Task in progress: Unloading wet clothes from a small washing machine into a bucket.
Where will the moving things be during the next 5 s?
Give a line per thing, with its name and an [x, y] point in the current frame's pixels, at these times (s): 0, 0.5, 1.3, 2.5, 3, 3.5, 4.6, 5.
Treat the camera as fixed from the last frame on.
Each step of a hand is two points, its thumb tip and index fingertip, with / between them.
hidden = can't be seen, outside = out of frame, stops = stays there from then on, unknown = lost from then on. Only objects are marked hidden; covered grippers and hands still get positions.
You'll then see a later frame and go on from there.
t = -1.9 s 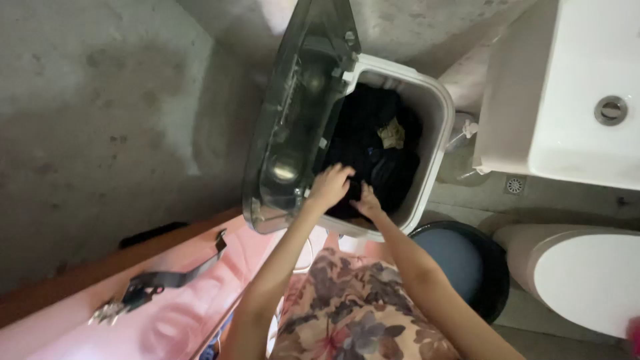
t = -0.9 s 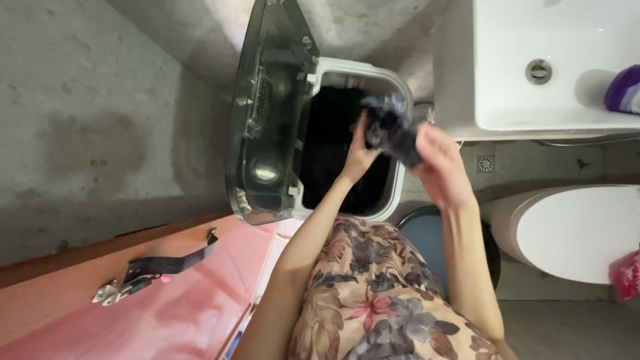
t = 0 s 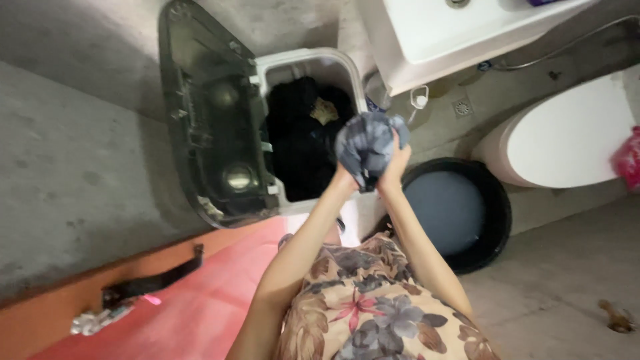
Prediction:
grey-blue plaid garment: [368, 147] [397, 154] [453, 213] [453, 213] [453, 213] [453, 213] hidden hidden
black garment: hidden hidden hidden [335, 178] [363, 158] [412, 148] [465, 221] [465, 221]
left hand: [364, 129]/[373, 124] [378, 145]/[383, 134] [458, 208]/[465, 199] [314, 197]/[303, 167] [332, 172]/[329, 154] [386, 119]/[396, 109] [501, 194]/[508, 186] [339, 154]/[339, 146]
right hand: [395, 129]/[389, 124] [437, 146]/[428, 141] [484, 222]/[480, 217] [299, 168]/[307, 161] [384, 130]/[372, 125] [515, 147]/[526, 156] [522, 247]/[523, 243] [433, 166]/[429, 161]

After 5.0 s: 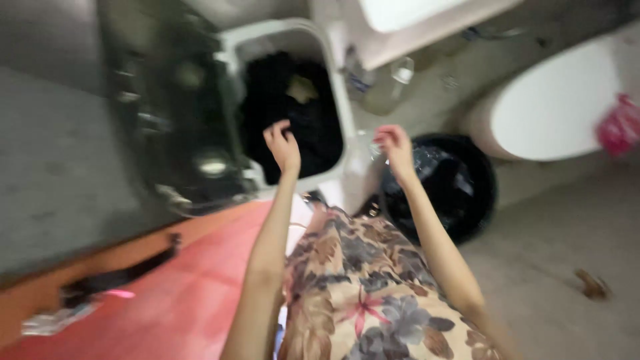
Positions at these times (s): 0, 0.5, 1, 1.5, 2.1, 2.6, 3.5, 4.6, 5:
black garment: hidden [285, 140] [288, 152] [310, 144] [459, 172] [498, 183] [401, 174] hidden hidden
small olive cloth: [301, 89] [301, 89] [301, 89] [301, 89] [301, 89] [301, 89] [301, 89] [325, 124] [472, 187]
left hand: [288, 132]/[286, 123] [288, 161]/[263, 149] [293, 173]/[264, 150] [310, 162]/[291, 131] [422, 150]/[445, 120] [483, 149]/[494, 145] [275, 132]/[276, 125] [322, 129]/[312, 108] [437, 201]/[453, 161]
right hand: [383, 136]/[379, 130] [293, 147]/[306, 126] [287, 160]/[305, 151] [325, 151]/[326, 126] [526, 173]/[543, 161] [541, 197]/[544, 187] [302, 134]/[298, 125] [351, 129]/[359, 138] [484, 199]/[510, 188]

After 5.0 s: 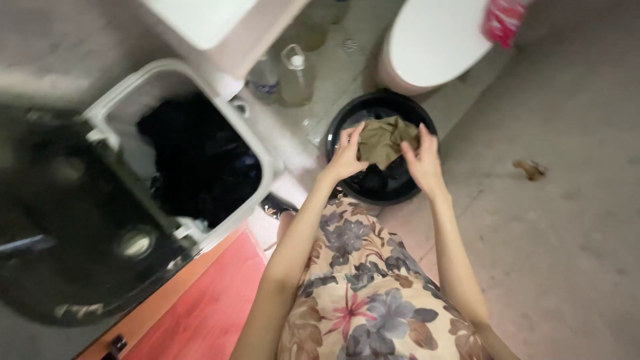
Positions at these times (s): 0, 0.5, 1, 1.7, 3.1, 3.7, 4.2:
small olive cloth: [386, 140] [361, 161] stops
black garment: hidden hidden hidden [209, 119] [272, 146] [396, 160] [331, 182]
left hand: [367, 164]/[363, 122] [285, 153]/[282, 136] [205, 158]/[188, 150] [214, 144]/[199, 145] [220, 124]/[225, 120] [333, 119]/[333, 114] [211, 185]/[206, 180]
right hand: [404, 145]/[422, 125] [358, 177]/[357, 168] [220, 146]/[216, 135] [211, 111]/[220, 95] [326, 124]/[313, 119] [445, 175]/[465, 182] [263, 162]/[256, 156]

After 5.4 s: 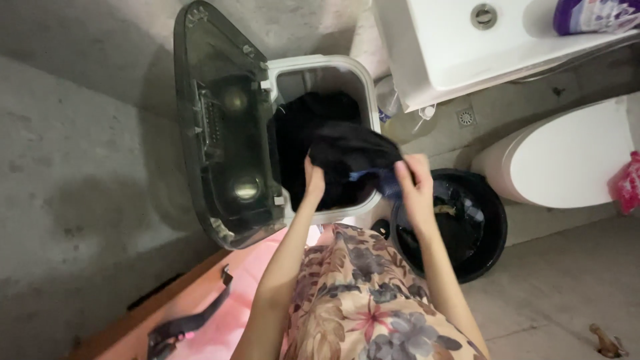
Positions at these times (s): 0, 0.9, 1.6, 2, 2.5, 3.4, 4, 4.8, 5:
black garment with blue trim: [357, 157] [465, 197] [456, 244] [456, 244] [456, 244] [456, 244] [456, 244] hidden hidden
black garment: hidden hidden hidden hidden [337, 202] [390, 172] [425, 168] [480, 231] [462, 234]
left hand: [321, 162]/[314, 139] [435, 161]/[421, 146] [375, 167]/[367, 154] [323, 195]/[310, 192] [332, 207]/[322, 198] [294, 188]/[308, 187] [391, 141]/[391, 136] [447, 207]/[455, 181] [419, 187]/[423, 176]
right hand: [395, 166]/[395, 166] [488, 207]/[486, 216] [450, 223]/[446, 214] [357, 197]/[353, 189] [322, 188]/[339, 172] [453, 153]/[431, 148] [490, 183]/[480, 187] [533, 282]/[546, 289] [506, 255]/[507, 253]

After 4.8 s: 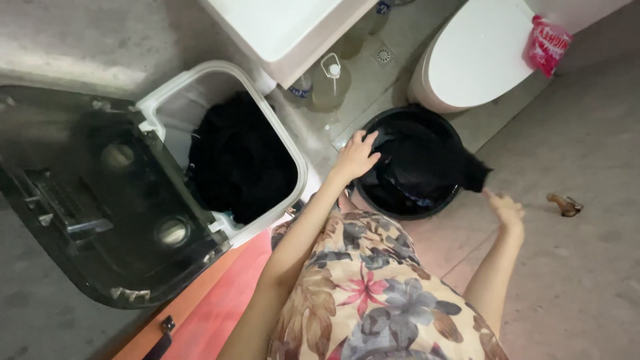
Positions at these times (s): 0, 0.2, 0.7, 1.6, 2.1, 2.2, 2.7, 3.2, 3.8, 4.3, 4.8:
black garment: [432, 164] [416, 175] [416, 175] hidden hidden hidden hidden hidden hidden hidden hidden
large black garment: hidden hidden hidden [307, 135] [349, 134] [328, 129] [305, 137] [448, 166] [433, 170] stops
left hand: [377, 158]/[374, 131] [342, 152]/[342, 139] [280, 196]/[259, 192] [273, 182]/[237, 165] [265, 157]/[261, 140] [234, 157]/[235, 144] [236, 136]/[245, 113] [437, 139]/[463, 121] [289, 166]/[284, 155] [300, 208]/[285, 197] [300, 214]/[281, 202]
right hand: [486, 191]/[501, 193] [452, 178]/[455, 175] [286, 176]/[284, 174] [292, 125]/[290, 114] [380, 136]/[358, 127] [377, 132]/[373, 132] [311, 151]/[314, 101] [517, 182]/[525, 168] [391, 148]/[386, 138] [307, 197]/[280, 167] [302, 199]/[306, 187]

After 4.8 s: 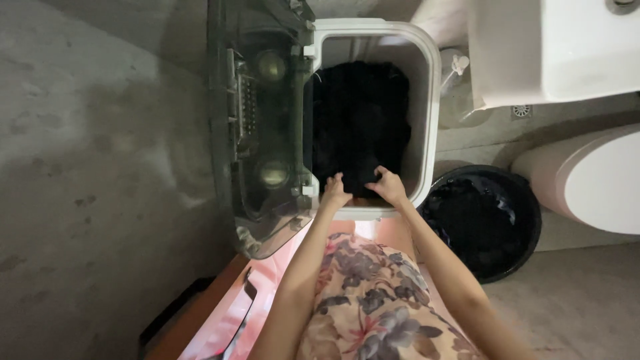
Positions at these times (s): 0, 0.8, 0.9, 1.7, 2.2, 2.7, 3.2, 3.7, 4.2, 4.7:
black garment with studded pattern: [358, 178] [398, 124] [414, 137] [488, 232] [488, 232] [488, 232] [488, 232] hidden hidden hidden
black garment: hidden hidden hidden hidden hidden [352, 186] [404, 175] [569, 251] [530, 260] [530, 260]
left hand: [351, 195]/[339, 173] [335, 125]/[353, 107] [342, 123]/[361, 103] [454, 199]/[480, 187] [346, 189]/[342, 175] [348, 202]/[344, 182] [368, 174]/[366, 162] [509, 201]/[497, 188] [466, 271]/[473, 262] [401, 181]/[402, 172]
right hand: [366, 185]/[376, 175] [510, 192]/[504, 184] [569, 216]/[556, 194] [497, 266]/[495, 262] [387, 178]/[380, 166] [349, 196]/[353, 181] [445, 187]/[439, 175] outside [506, 320]/[506, 319] [485, 217]/[478, 211]

